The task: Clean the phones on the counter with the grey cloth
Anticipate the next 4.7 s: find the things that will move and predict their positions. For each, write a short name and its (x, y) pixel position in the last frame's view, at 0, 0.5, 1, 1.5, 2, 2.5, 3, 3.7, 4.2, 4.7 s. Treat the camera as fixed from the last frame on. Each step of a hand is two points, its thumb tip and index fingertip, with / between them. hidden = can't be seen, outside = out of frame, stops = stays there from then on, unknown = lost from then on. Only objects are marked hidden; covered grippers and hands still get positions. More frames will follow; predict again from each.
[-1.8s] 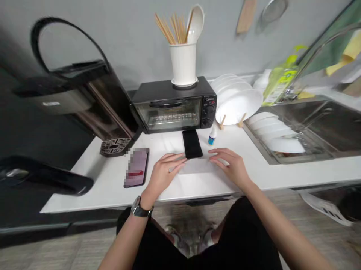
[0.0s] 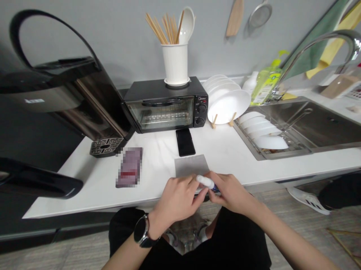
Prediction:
small white and blue spray bottle: (208, 184) (208, 209) (222, 173) (203, 161) (202, 162) hidden hidden (191, 186) (210, 189) (222, 185)
left hand: (206, 188)/(200, 187) (198, 205)/(187, 207) (165, 163)/(162, 176) (167, 166)/(163, 178) (168, 167)/(163, 178) (168, 167)/(163, 178) (168, 168)/(163, 178) (191, 190)/(188, 185) (212, 193)/(208, 189) (223, 185)/(220, 173)
right hand: (208, 189)/(205, 185) (209, 211)/(209, 207) (216, 177)/(210, 160) (200, 164)/(190, 151) (201, 163)/(190, 157) (202, 162)/(191, 157) (203, 164)/(192, 161) (204, 185)/(183, 179) (205, 192)/(203, 173) (210, 184)/(217, 192)

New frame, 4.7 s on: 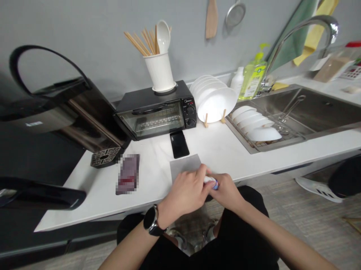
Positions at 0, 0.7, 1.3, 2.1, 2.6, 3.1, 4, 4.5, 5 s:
grey cloth: (185, 166) (185, 166) (187, 178) stops
small white and blue spray bottle: (212, 182) (219, 130) stops
black smartphone: (179, 144) (179, 144) (179, 144) (176, 150) (188, 146) (190, 147) (189, 140) (169, 135) (175, 140)
translucent grey phone case with black rim: hidden hidden hidden hidden hidden hidden (189, 141) (181, 145) (193, 144)
left hand: (213, 182)/(211, 171) (175, 186)/(177, 173) (183, 206)/(186, 183) (174, 160)/(171, 147) (183, 155)/(184, 136) (186, 157)/(186, 137) (190, 153)/(177, 127) (176, 143)/(165, 128) (176, 147)/(171, 132)
right hand: (203, 182)/(210, 189) (209, 134)/(217, 135) (202, 193)/(193, 178) (193, 163)/(190, 155) (190, 132)/(187, 138) (193, 131)/(193, 141) (196, 130)/(190, 133) (189, 136)/(187, 133) (204, 131)/(203, 125)

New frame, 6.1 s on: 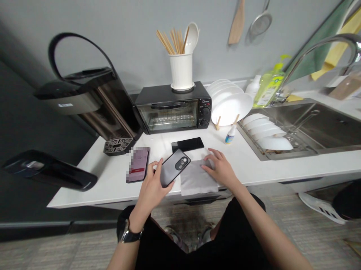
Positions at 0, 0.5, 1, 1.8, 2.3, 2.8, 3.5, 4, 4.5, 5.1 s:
grey cloth: (199, 175) (208, 154) (199, 161) (208, 159) (190, 167) (201, 161) (208, 163) (187, 166) (206, 164) (194, 167)
translucent grey phone case with black rim: (174, 167) (197, 167) (188, 171) (193, 168) (202, 165) (192, 167) (195, 167) (200, 165) (194, 168) (200, 166)
left hand: (172, 179)/(163, 158) (196, 180)/(191, 154) (189, 181)/(183, 151) (190, 181)/(186, 152) (188, 181)/(184, 153) (190, 179)/(186, 151) (191, 181)/(188, 153) (187, 179)/(185, 152) (191, 181)/(187, 152) (189, 181)/(185, 152)
right hand: (202, 165)/(205, 161) (209, 161)/(210, 164) (188, 179)/(192, 167) (197, 178)/(201, 161) (187, 190)/(185, 177) (191, 177)/(195, 162) (210, 177)/(209, 164) (174, 193)/(178, 176) (204, 177)/(206, 163) (192, 186)/(190, 174)

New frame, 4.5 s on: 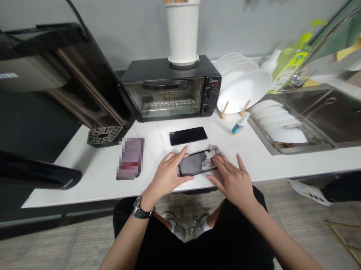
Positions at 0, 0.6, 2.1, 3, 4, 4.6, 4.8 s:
grey cloth: (210, 158) (196, 162) (186, 161) (186, 161) (187, 160) (205, 157) (185, 165)
translucent grey phone case with black rim: (196, 164) (203, 161) (202, 160) (204, 159) (203, 158) (192, 163) (203, 159)
left hand: (193, 178)/(189, 145) (190, 177)/(186, 145) (188, 174)/(186, 145) (187, 173)/(186, 144) (186, 173)/(185, 144) (190, 174)/(188, 145) (186, 172)/(186, 145)
right hand: (208, 175)/(211, 157) (194, 184)/(192, 171) (175, 182)/(177, 168) (173, 186)/(181, 163) (177, 189)/(178, 171) (191, 175)/(198, 156) (173, 190)/(177, 169)

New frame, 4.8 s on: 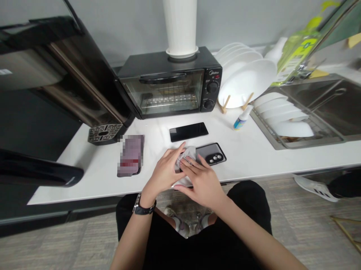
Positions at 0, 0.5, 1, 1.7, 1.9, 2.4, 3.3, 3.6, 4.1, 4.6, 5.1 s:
grey cloth: (186, 161) (209, 151) (202, 161) (190, 161) (208, 160) (194, 155) (197, 154) (186, 161) (212, 159) (182, 159) (211, 156)
translucent grey phone case with black rim: (204, 155) (195, 159) (197, 157) (204, 157) (197, 161) (203, 153) (192, 160) (206, 159) (200, 161) (202, 156) (198, 161)
left hand: (187, 169)/(186, 141) (192, 171)/(189, 141) (189, 172)/(187, 142) (188, 171)/(186, 142) (191, 174)/(187, 143) (190, 171)/(187, 141) (190, 171)/(186, 141) (190, 174)/(187, 142) (192, 177)/(189, 144) (187, 171)/(185, 142) (191, 175)/(190, 144)
right hand: (174, 186)/(177, 165) (197, 170)/(204, 150) (204, 179)/(201, 164) (186, 182)/(183, 169) (211, 177)/(206, 165) (185, 174)/(190, 154) (186, 171)/(193, 154) (181, 187)/(182, 169) (210, 176)/(213, 157) (181, 183)/(178, 167) (213, 174)/(213, 156)

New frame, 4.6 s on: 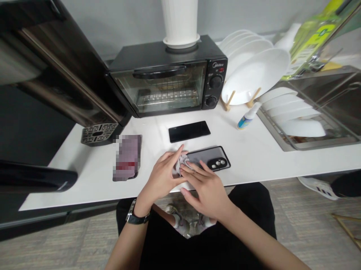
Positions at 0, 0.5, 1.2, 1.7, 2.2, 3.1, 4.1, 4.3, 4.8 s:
grey cloth: (182, 163) (213, 159) (199, 166) (199, 155) (216, 162) (219, 158) (215, 159) (193, 159) (218, 167)
translucent grey phone case with black rim: (203, 160) (200, 165) (199, 163) (191, 162) (200, 163) (201, 163) (199, 165) (204, 159) (201, 165)
left hand: (188, 176)/(185, 144) (192, 180)/(190, 147) (191, 180)/(188, 145) (189, 174)/(186, 142) (192, 178)/(190, 147) (194, 180)/(192, 147) (192, 179)/(187, 144) (188, 175)/(185, 142) (192, 181)/(189, 146)
right hand: (181, 190)/(178, 171) (216, 179)/(216, 160) (205, 186)/(201, 170) (185, 171)/(195, 155) (215, 183)/(212, 166) (216, 183)/(216, 162) (209, 178)/(213, 158) (184, 178)/(188, 160) (218, 186)/(216, 166)

